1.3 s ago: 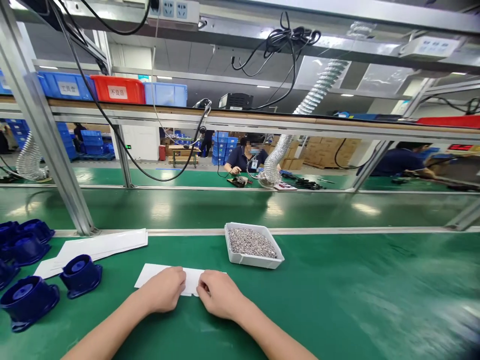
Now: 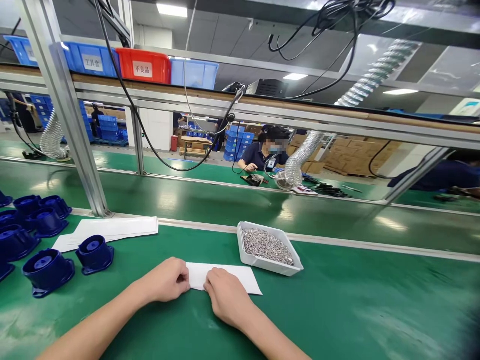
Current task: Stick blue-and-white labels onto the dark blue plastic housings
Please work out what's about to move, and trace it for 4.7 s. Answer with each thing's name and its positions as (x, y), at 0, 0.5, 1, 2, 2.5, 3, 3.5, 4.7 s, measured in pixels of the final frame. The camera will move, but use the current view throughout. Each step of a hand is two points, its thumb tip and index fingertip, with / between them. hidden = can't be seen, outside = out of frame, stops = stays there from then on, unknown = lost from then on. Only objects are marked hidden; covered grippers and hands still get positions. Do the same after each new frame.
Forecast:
white label backing strip: (214, 277) (211, 278) (212, 277) (205, 275) (203, 274) (186, 280) (186, 277) (182, 238)
dark blue plastic housing: (95, 255) (95, 255) (95, 255) (95, 255) (95, 255) (95, 255) (95, 255) (105, 262)
blue-and-white label: hidden hidden hidden hidden hidden (229, 275) (227, 272) (244, 229)
blue-and-white label: hidden hidden hidden hidden hidden (211, 275) (210, 273) (197, 236)
left hand: (184, 285)/(181, 291) (173, 278)/(168, 282) (170, 273)/(170, 277) (176, 271)/(169, 278) (168, 272)/(160, 278) (158, 263)/(145, 268) (158, 262)/(146, 267) (112, 249)/(116, 227)
right hand: (209, 285)/(209, 289) (209, 282)/(209, 288) (210, 279)/(212, 285) (236, 280)/(241, 287) (241, 282)/(247, 286) (242, 263)/(236, 256) (236, 266)/(232, 267) (253, 246)/(251, 238)

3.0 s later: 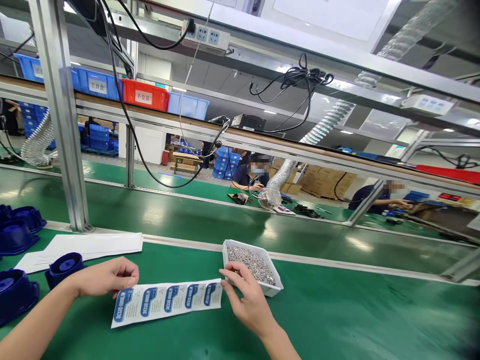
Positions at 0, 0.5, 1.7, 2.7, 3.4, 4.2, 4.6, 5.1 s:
white label backing strip: (168, 301) (168, 298) (166, 255) stops
dark blue plastic housing: (65, 270) (65, 270) (79, 281) (213, 310) (192, 299) (185, 291) (192, 301) (185, 293)
blue-and-white label: (212, 294) (211, 292) (228, 246) (205, 248) (220, 259) (210, 284) (209, 255) (212, 267)
blue-and-white label: (195, 296) (193, 293) (182, 253) stops
left hand: (140, 282)/(126, 287) (140, 281)/(126, 286) (91, 266)/(98, 241) (183, 300)/(191, 284) (188, 328)/(180, 280) (177, 317)/(182, 274) (180, 330)/(194, 282) (176, 319)/(186, 274)
right hand: (226, 281)/(220, 274) (220, 285)/(215, 286) (236, 263)/(235, 255) (209, 295)/(212, 260) (227, 276)/(227, 267) (220, 284)/(222, 288) (190, 335)/(207, 268) (217, 284)/(220, 278)

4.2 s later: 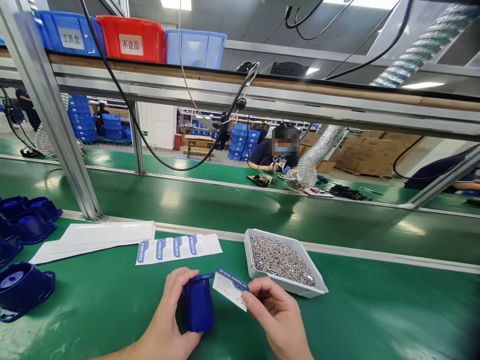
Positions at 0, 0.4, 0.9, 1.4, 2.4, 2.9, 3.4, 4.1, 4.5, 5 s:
dark blue plastic housing: (199, 302) (208, 317) (200, 305) (199, 303) (193, 302) (192, 302) stops
blue-and-white label: (232, 289) (228, 252) (234, 270) (227, 293) (213, 313) stops
left hand: (192, 323)/(195, 275) (196, 341)/(211, 289) (192, 326)/(200, 276) (197, 326)/(195, 275) (188, 330)/(198, 278) (188, 331)/(197, 278) stops
right hand: (244, 291)/(247, 294) (209, 347)/(227, 270) (241, 292)/(245, 285) (237, 295)/(242, 300) (222, 307)/(228, 319) stops

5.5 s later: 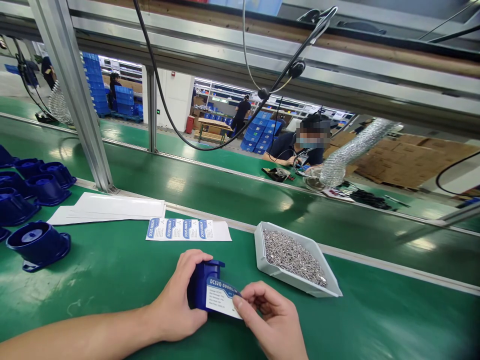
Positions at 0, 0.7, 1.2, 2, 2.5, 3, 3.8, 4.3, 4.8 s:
dark blue plastic housing: (204, 286) (205, 286) (204, 286) (204, 286) (204, 285) (205, 285) (222, 297) (222, 296) (211, 263)
blue-and-white label: (223, 298) (223, 298) (223, 297) (223, 296) (223, 296) (223, 295) (238, 316) (236, 303) (218, 265)
left hand: (196, 309)/(211, 262) (195, 310)/(212, 263) (196, 310)/(212, 263) (195, 310)/(211, 262) (196, 310)/(212, 263) (195, 308)/(211, 261) (208, 311)/(231, 284) (210, 308)/(234, 280) (215, 286)/(198, 242)
right hand: (234, 293)/(240, 305) (234, 292)/(239, 304) (234, 293)/(239, 304) (233, 293)/(239, 306) (233, 292)/(239, 306) (233, 290)/(238, 304) (227, 293)/(228, 268) (220, 318)/(227, 268) (211, 322)/(228, 254)

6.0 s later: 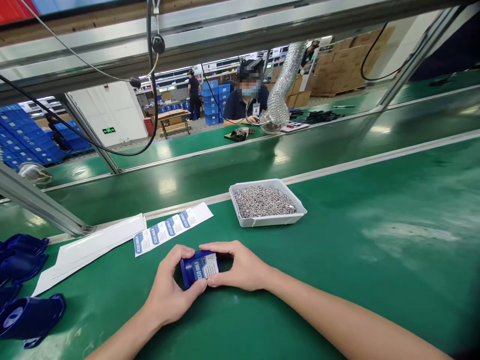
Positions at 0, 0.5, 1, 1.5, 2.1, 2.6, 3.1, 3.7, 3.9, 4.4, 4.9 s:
dark blue plastic housing: (199, 269) (201, 270) (203, 281) (203, 279) (203, 283) (201, 283) (206, 288) (205, 284) (206, 261) (204, 274) (193, 270)
blue-and-white label: (205, 267) (207, 270) (209, 282) (207, 280) (208, 288) (207, 285) (211, 296) (207, 295) (211, 266) (210, 283) (195, 284)
left hand: (201, 278)/(193, 259) (205, 274)/(196, 265) (202, 261)/(193, 251) (194, 261)/(193, 252) (191, 267)/(195, 252) (187, 266)/(193, 248) (192, 270)/(196, 250) (183, 278)/(189, 247) (179, 274)/(183, 239) (191, 281)/(193, 257) (189, 268)/(189, 262)
right hand: (208, 289)/(198, 247) (211, 286)/(199, 250) (208, 271)/(205, 261) (204, 307)/(203, 268) (199, 279)/(204, 272) (200, 305)/(199, 275) (195, 284)/(198, 276) (216, 276)/(198, 263) (216, 255)/(195, 254) (220, 273)/(194, 262) (200, 283)/(188, 253)

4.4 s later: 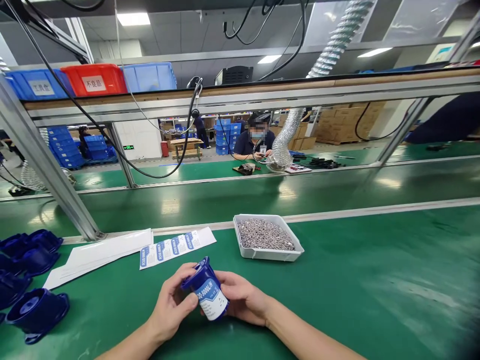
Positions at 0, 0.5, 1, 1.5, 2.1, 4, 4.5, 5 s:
dark blue plastic housing: (206, 290) (197, 285) (196, 286) (197, 284) (241, 271) hidden hidden hidden
dark blue plastic housing: (37, 313) (37, 313) (37, 313) (37, 313) (37, 313) (37, 313) (37, 313) (99, 251)
blue-and-white label: (211, 299) (197, 299) (197, 301) (195, 295) hidden hidden hidden hidden
blue-and-white label: (193, 240) (193, 240) (193, 240) (193, 240) (193, 240) hidden hidden (210, 251)
left hand: (193, 294)/(198, 273) (193, 282)/(193, 278) (193, 280)/(191, 278) (201, 287)/(193, 279) (174, 265)/(171, 244) (165, 276)/(167, 239) (97, 275)/(90, 240) (102, 255)/(98, 239)
right hand: (221, 289)/(198, 278) (203, 296)/(193, 269) (202, 285)/(192, 267) (203, 283)/(194, 265) (246, 271)/(241, 248) unknown

